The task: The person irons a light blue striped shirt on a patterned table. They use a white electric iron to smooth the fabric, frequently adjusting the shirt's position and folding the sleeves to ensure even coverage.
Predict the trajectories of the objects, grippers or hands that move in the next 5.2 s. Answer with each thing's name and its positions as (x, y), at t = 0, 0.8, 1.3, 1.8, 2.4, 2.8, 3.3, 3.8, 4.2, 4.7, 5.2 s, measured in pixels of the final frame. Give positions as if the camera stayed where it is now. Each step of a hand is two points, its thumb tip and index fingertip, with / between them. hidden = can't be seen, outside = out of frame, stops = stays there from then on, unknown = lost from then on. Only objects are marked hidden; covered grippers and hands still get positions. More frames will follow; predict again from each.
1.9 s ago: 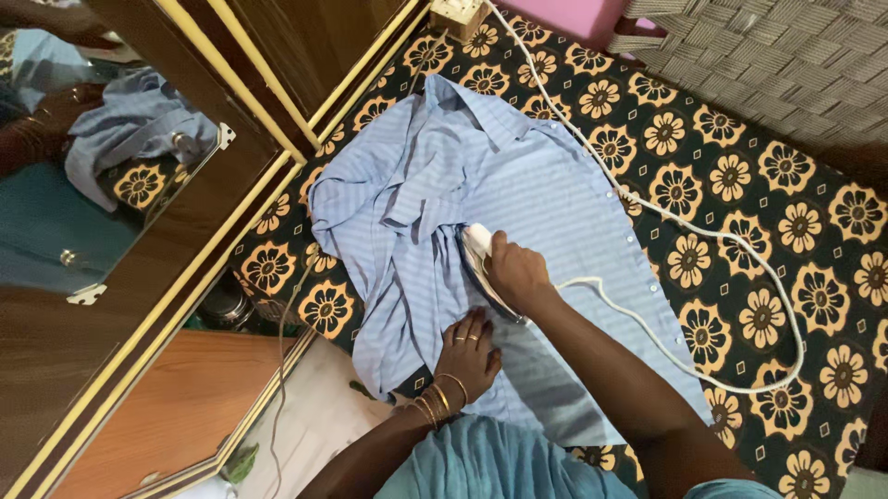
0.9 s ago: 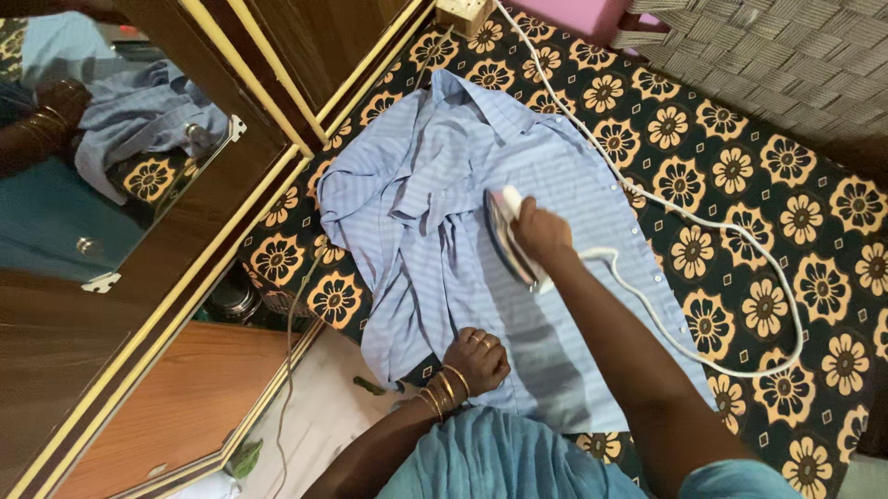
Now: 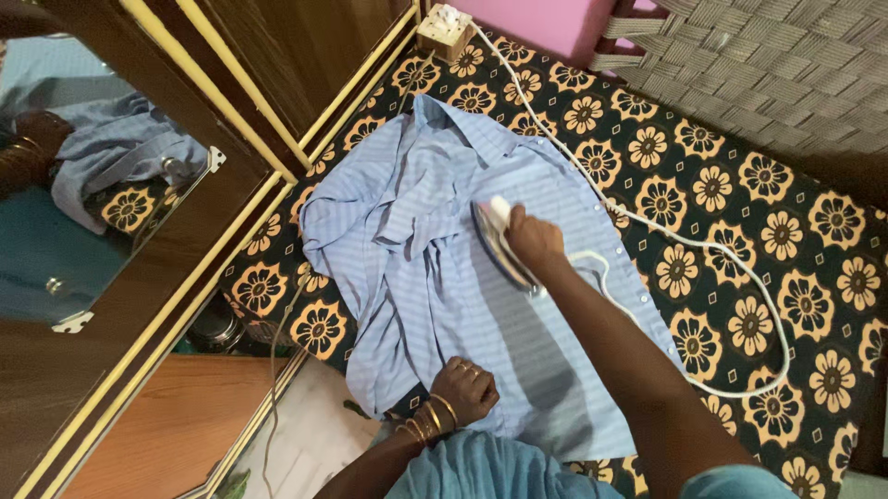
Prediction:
white electric iron: (508, 245) (594, 270) (552, 185) (562, 218) (498, 284) (596, 281) (526, 350) (616, 351) (574, 353) (570, 385) (630, 369)
light blue striped shirt: (465, 274) (465, 269) (463, 267) (467, 277) (459, 268) (477, 270) (481, 269) (496, 277) (485, 280) (480, 275) (480, 274)
left hand: (494, 390)/(484, 391) (488, 385)/(479, 384) (486, 384)/(478, 383) (530, 366)/(521, 351) (551, 441)/(554, 428) (554, 468)/(551, 441) (548, 454)/(553, 441) (554, 472)/(549, 449) (550, 477)/(537, 458) (548, 467)/(546, 453) (547, 455)/(561, 437)
right hand: (514, 225)/(523, 219) (600, 250)/(621, 253) (557, 161)/(572, 157) (572, 197)/(586, 195) (498, 275)/(513, 253) (601, 261)/(623, 251) (530, 341)/(547, 328) (623, 333)/(649, 331) (577, 340)/(600, 327) (577, 375)/(597, 368) (639, 354)/(661, 349)

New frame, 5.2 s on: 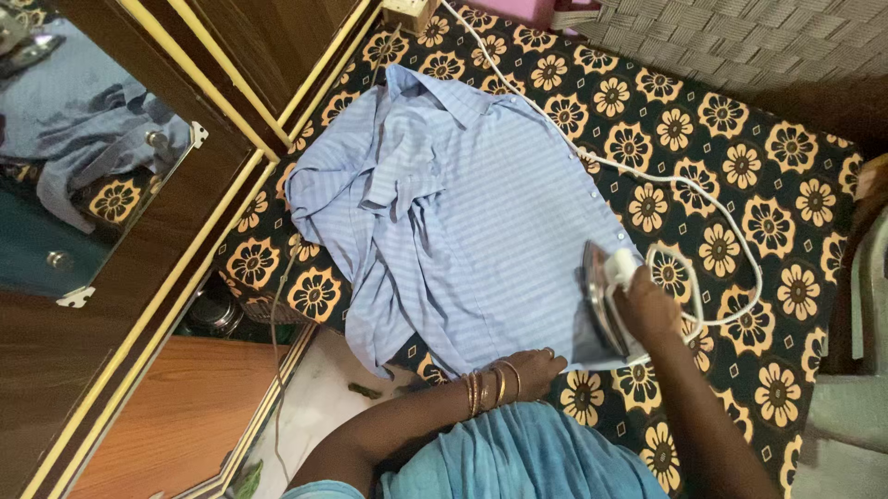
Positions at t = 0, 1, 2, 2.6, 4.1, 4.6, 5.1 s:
white electric iron: (612, 301) (483, 232) (545, 248) (550, 283) (492, 139) (455, 155) (433, 154)
light blue striped shirt: (461, 229) (432, 231) (446, 228) (450, 239) (437, 228) (433, 225) (428, 225)
left hand: (543, 389)/(554, 371) (568, 394)/(565, 382) (573, 391)/(574, 383) (597, 449)/(610, 432) (380, 176)/(379, 153) (388, 167)/(371, 153) (385, 173)/(369, 148)
right hand: (618, 285)/(639, 277) (490, 220)/(497, 204) (550, 235)/(568, 226) (554, 269)/(569, 262) (498, 113)/(505, 103) (458, 139)/(467, 124) (439, 140)/(444, 128)

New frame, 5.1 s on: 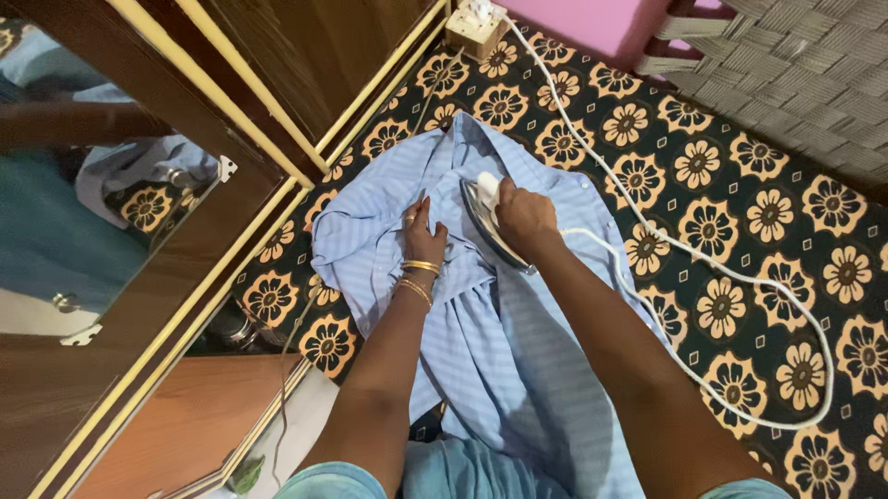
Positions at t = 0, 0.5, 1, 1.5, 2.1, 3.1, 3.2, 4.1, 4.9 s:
white electric iron: (494, 220) (495, 216) (575, 234) (550, 209) (560, 228) (532, 284) (514, 298) (536, 239) (567, 210)
light blue striped shirt: (475, 284) (475, 283) (482, 280) (482, 281) (491, 290) (487, 290) (478, 288) (487, 296) (485, 299)
left hand: (440, 224)/(428, 197) (439, 225)/(427, 197) (439, 225)/(428, 197) (439, 223)/(427, 196) (463, 264)/(419, 249) (461, 299)/(454, 308) (460, 302)/(455, 311) (463, 311)/(454, 326) (461, 317)/(453, 329)
right hand: (503, 208)/(510, 194) (507, 201)/(515, 184) (583, 216)/(599, 210) (557, 190)/(568, 177) (571, 205)/(586, 197) (526, 267)/(550, 244) (506, 281)/(531, 258) (531, 214)/(556, 210) (580, 187)/(594, 178)

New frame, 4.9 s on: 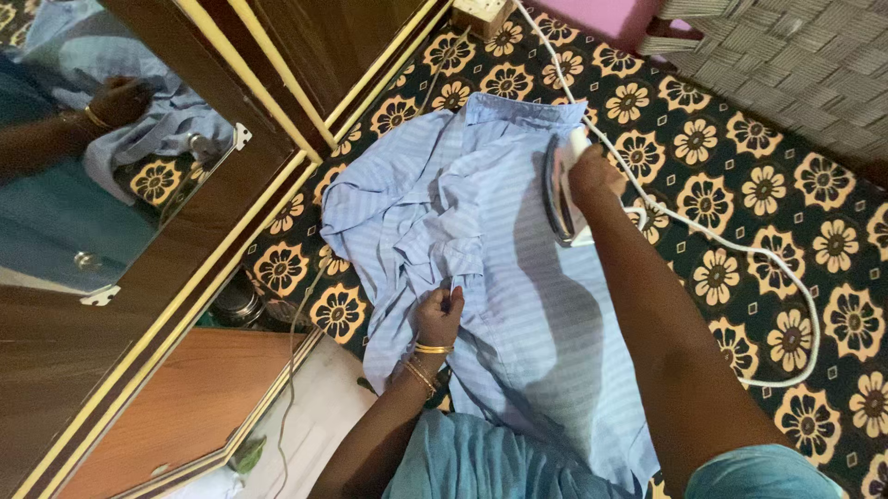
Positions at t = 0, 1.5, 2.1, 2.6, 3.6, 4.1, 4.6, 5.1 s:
white electric iron: (568, 189) (553, 201) (572, 215) (562, 183) (558, 160) (550, 235) (585, 246) (555, 271)
light blue striped shirt: (486, 274) (487, 267) (494, 263) (493, 256) (494, 239) (489, 251) (489, 262) (486, 267)
left hand: (462, 291)/(453, 303) (461, 295)/(449, 309) (511, 138)/(505, 126) (504, 111)/(506, 105) (519, 119)/(512, 118) (568, 436)/(561, 425) (543, 451)/(558, 442) (538, 447)/(550, 439)
right hand: (582, 165)/(596, 156) (567, 179)/(575, 170) (590, 193)/(599, 185) (574, 164)/(584, 152) (567, 145)/(579, 125) (564, 223)/(575, 207) (602, 224)/(617, 216) (557, 252)/(579, 241)

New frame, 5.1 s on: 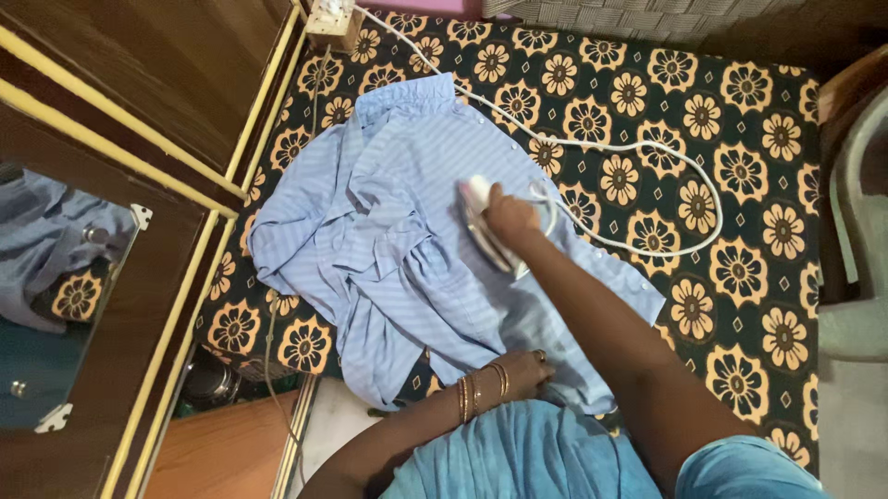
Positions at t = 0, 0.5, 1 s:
white electric iron: (491, 227) (491, 258) (606, 271)
right hand: (485, 210)/(500, 192) (491, 245)/(504, 228) (609, 265)/(629, 246)

